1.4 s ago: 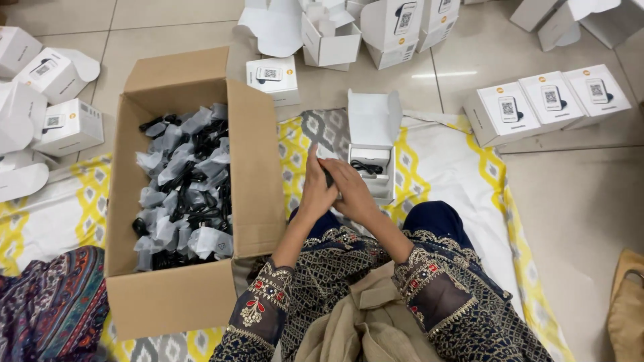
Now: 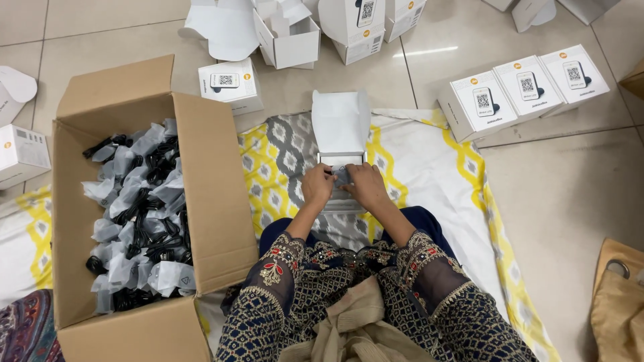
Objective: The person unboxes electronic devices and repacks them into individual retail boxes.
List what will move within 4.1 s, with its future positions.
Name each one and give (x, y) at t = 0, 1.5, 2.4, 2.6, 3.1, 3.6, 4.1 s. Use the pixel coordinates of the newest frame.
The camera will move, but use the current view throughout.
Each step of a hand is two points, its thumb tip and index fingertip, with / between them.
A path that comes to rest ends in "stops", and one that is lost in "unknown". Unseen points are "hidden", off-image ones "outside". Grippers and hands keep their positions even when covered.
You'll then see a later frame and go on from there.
left hand: (336, 176)/(331, 172) (329, 181)/(333, 169) (331, 197)/(333, 195) (335, 188)/(334, 185) (324, 183)/(331, 165) (324, 182)/(328, 180) (325, 180)/(328, 181)
right hand: (342, 188)/(348, 170) (342, 186)/(353, 170) (354, 199)/(359, 183) (355, 206)/(358, 195) (342, 198)/(351, 172) (348, 191)/(351, 170) (347, 190)/(353, 170)

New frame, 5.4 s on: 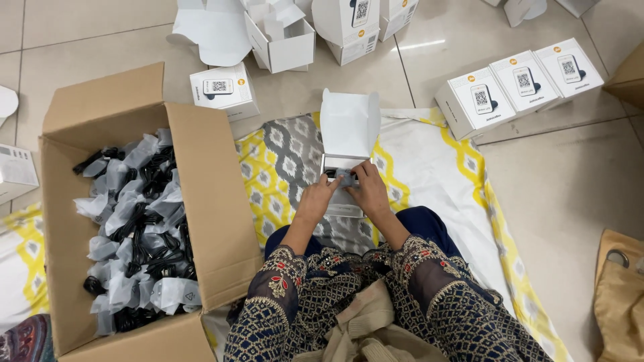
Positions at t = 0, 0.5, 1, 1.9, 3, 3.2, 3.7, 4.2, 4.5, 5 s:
white retail box with hinged lid: (345, 176) (342, 178) (343, 159) (342, 189) (343, 187) (343, 186) (340, 185) stops
black charger in translucent wrap: (343, 178) (343, 180) (345, 161) (344, 189) hidden hidden hidden hidden hidden hidden
left hand: (322, 191)/(340, 174) (333, 193)/(321, 174) (330, 180)/(321, 175) (320, 202)/(313, 178) (333, 199)/(310, 177) (327, 194)/(308, 177) (325, 205)/(306, 183) (322, 187)/(303, 174) (338, 191)/(307, 177) (338, 188)/(308, 172)
right hand: (347, 189)/(354, 172) (357, 187)/(365, 162) (360, 166)/(364, 145) (362, 217)/(362, 207) (356, 182)/(372, 166) (360, 196)/(372, 177) (362, 195)/(372, 171) (348, 207)/(372, 167) (349, 197)/(373, 170) (347, 195)/(372, 172)

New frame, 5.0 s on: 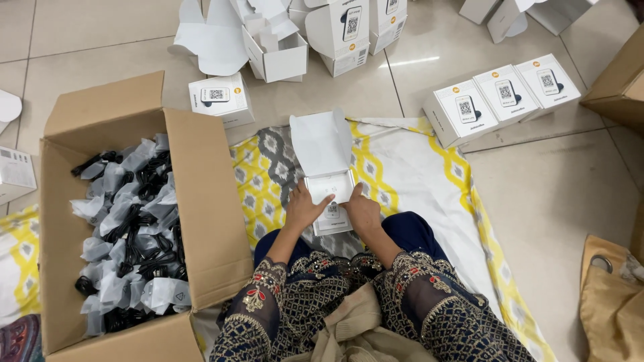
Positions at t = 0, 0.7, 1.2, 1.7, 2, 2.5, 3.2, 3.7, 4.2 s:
white retail box with hinged lid: (330, 195) (330, 194) (336, 198) (335, 201) (337, 203) (336, 214) (331, 191) (325, 186) (322, 183)
left hand: (330, 198)/(301, 182) (301, 191)/(304, 163) (298, 196)/(303, 169) (299, 198)/(308, 174) (297, 192)/(308, 179) (325, 209)/(307, 185) (319, 184)/(311, 179) (303, 161)/(305, 158) (298, 157)/(302, 157)
right hand: (339, 204)/(364, 182) (341, 204)/(363, 184) (350, 210)/(365, 182) (356, 206)/(356, 186) (362, 205)/(360, 189) (348, 207)/(354, 186) (345, 193)/(357, 184) (344, 160)/(342, 169) (340, 157)/(344, 171)

